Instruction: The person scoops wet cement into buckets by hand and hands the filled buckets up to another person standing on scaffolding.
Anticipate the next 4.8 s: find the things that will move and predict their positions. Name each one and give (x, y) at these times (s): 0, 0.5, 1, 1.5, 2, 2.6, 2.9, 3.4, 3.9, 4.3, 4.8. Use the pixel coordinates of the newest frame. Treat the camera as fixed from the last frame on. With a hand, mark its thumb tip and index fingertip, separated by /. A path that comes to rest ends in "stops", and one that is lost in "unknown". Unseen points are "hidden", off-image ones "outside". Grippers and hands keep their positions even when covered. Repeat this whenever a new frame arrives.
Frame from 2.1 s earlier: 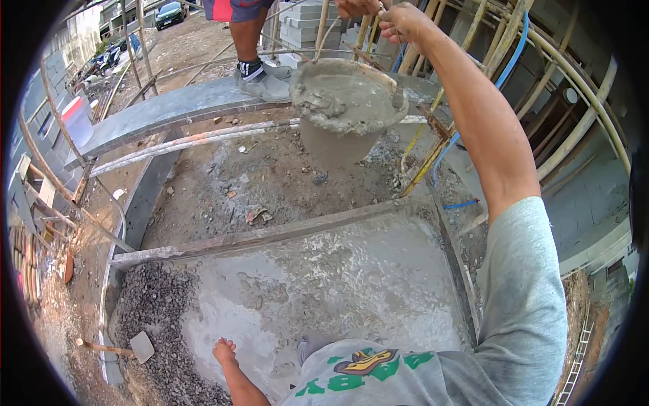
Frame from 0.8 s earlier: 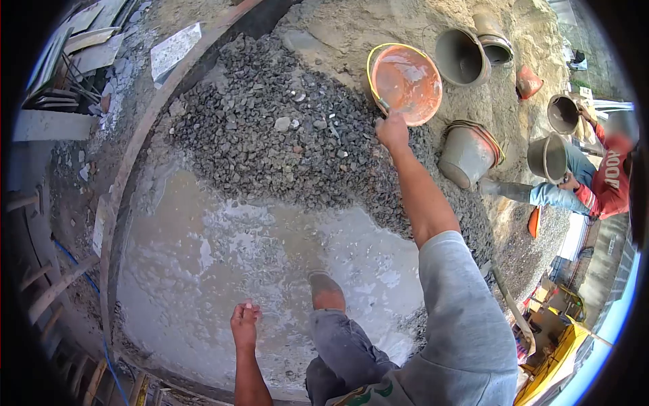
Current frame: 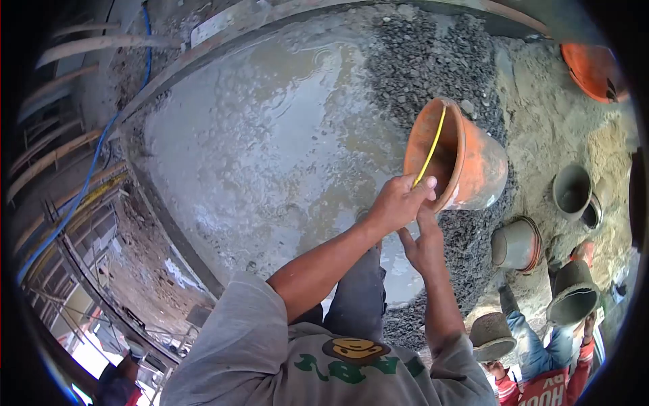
orange bucket with yellow handle: (454, 157) (273, 178) (237, 215) (262, 195) (232, 265) (171, 394) outside outside hidden hidden hidden
grey bucket with pinkish rim and wire handle: hidden hidden hidden hidden hidden hidden hidden hidden (547, 245) (547, 245) (493, 54)
left hand: (433, 182)/(429, 196) (274, 206)/(290, 202) (241, 236)/(252, 233) (269, 225)/(280, 236) (241, 284)/(248, 291) (169, 358)/(174, 355) outside/(144, 401) outside (227, 333)/(230, 324) (297, 194)/(295, 185) (360, 62)/(350, 54)
right hand: (407, 226)/(419, 208) (344, 176)/(365, 159) (277, 187)/(276, 162) (293, 205)/(282, 181) (275, 254)/(274, 239) (197, 357)/(203, 354) (152, 405)/(158, 404) outside/(135, 403) (390, 284)/(396, 277) (496, 206)/(508, 207) (475, 84)/(490, 96)

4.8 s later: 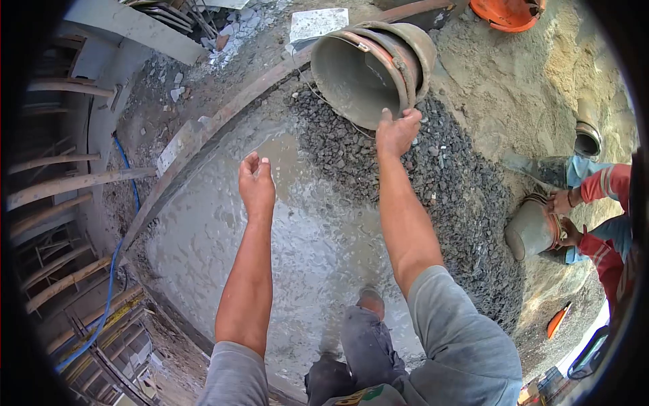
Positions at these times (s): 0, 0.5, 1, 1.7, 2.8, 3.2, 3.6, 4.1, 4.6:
grey bucket with pinkish rim and wire handle: (360, 79) (354, 110) (295, 219) (177, 367) outside hidden outside hidden hidden
cement-stained orange bucket with wire handle: (398, 63) (390, 77) (353, 124) (275, 259) (275, 259) (275, 259) (275, 259) (275, 259) (238, 264)
left hand: (264, 161)/(257, 156) (272, 177)/(247, 167) (317, 259)/(325, 265) (192, 358)/(198, 353) outside unknown
right hand: (386, 113)/(408, 114) (425, 138)/(435, 133) (372, 173)/(376, 163) (203, 311)/(201, 307) (253, 389)/(256, 387) outside outside (289, 329)/(305, 313) (263, 284)/(244, 270)

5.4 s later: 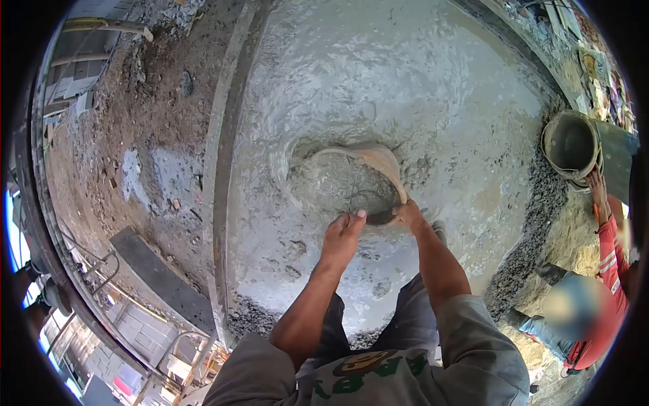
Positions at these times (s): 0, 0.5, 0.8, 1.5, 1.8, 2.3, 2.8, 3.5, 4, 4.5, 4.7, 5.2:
cement-stained orange bucket with wire handle: (353, 183) (180, 359) hidden hidden hidden hidden hidden hidden hidden hidden hidden hidden
cement-crusted bucket with wire handle: (570, 144) (570, 144) (570, 144) (570, 144) (570, 144) (570, 144) (573, 134) (486, 134) (339, 87) (284, 187) (259, 227) (111, 393)
left hand: (356, 215)/(357, 227) (105, 328)/(134, 329) unknown
right hand: (392, 208)/(403, 184) (176, 370)/(204, 366) unknown

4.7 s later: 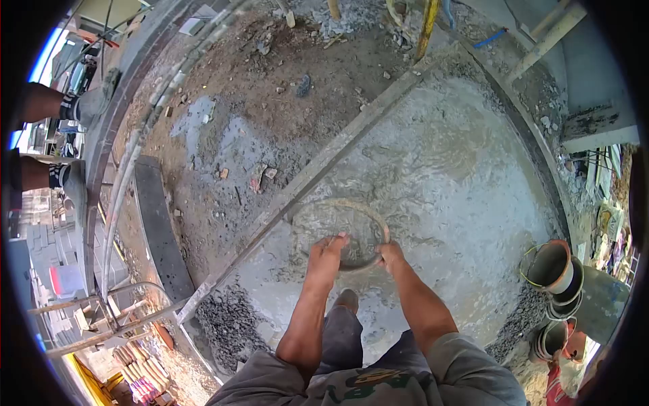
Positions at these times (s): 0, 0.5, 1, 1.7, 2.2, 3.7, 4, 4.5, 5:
cement-crusted bucket with wire handle: (340, 236) (99, 334) hidden hidden hidden hidden hidden hidden hidden
stained orange bucket with yellow handle: (550, 266) (550, 266) (550, 266) (552, 257) (543, 261) (500, 272) (495, 266) (495, 261) (461, 232)
grey bucket with wire handle: (567, 274) (567, 274) (567, 274) (567, 273) (564, 271) hidden (518, 275) (514, 273) (538, 262)
right hand: (377, 248)/(379, 243) (157, 332)/(166, 304) unknown

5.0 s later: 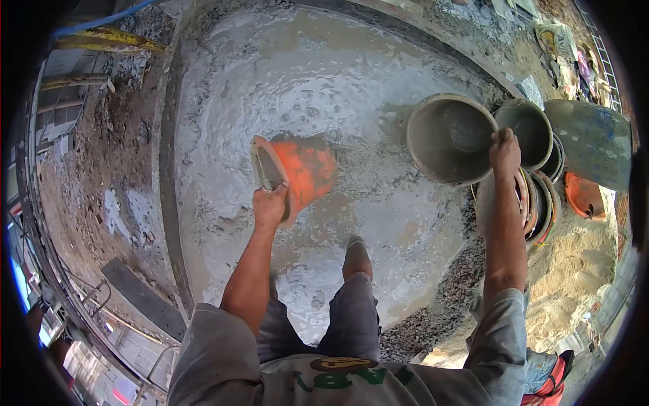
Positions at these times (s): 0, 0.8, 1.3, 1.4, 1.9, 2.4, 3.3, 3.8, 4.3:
stained orange bucket with yellow handle: (294, 177) (269, 139) (259, 174) (252, 187) (181, 262) hidden hidden hidden hidden
grey bucket with wire handle: (452, 139) (447, 107) (447, 107) (447, 107) (447, 107) (447, 107) (447, 107) (445, 107) (448, 137)
left hand: (284, 184)/(285, 189) (247, 180)/(258, 184) (259, 227)/(260, 237) (254, 239)/(254, 249) (204, 269)/(209, 273) (87, 390)/(89, 383) unknown
right hand: (489, 135)/(498, 134) (308, 138)/(308, 116) (285, 197)/(276, 174) (283, 208)/(277, 183) (259, 237)/(261, 220) (142, 347)/(144, 339) (324, 277)/(334, 269) (473, 114)/(487, 106) (489, 158)/(492, 140)

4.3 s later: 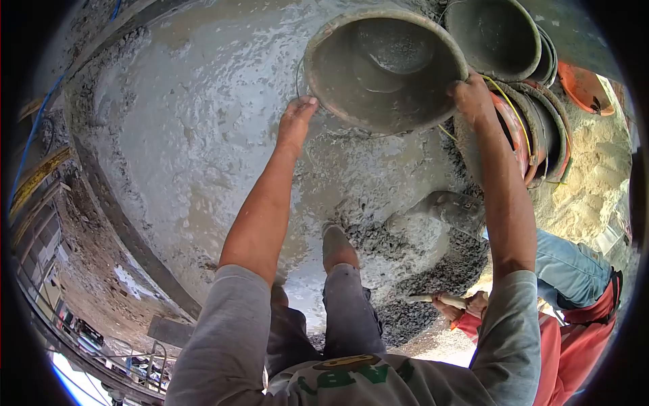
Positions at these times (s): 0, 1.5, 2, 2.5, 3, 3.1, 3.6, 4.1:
grey bucket with wire handle: (385, 71) (222, 299) (163, 402) outside hidden hidden hidden hidden
mottled orange bucket with yellow handle: (507, 137) (507, 137) (507, 137) (507, 137) (507, 137) (507, 137) (454, 146) (324, 134)
orange and grey bucket with yellow handle: hidden hidden hidden (520, 188) (520, 188) (520, 188) (503, 143) (478, 140)
left hand: (312, 105)/(305, 104) (190, 353)/(196, 352) outside unknown
right hand: (453, 87)/(448, 57) (246, 295)/(248, 292) outside/(177, 405) outside (208, 339)/(212, 326) (299, 297)/(309, 281) (440, 189)/(461, 184) (347, 176)/(379, 141)

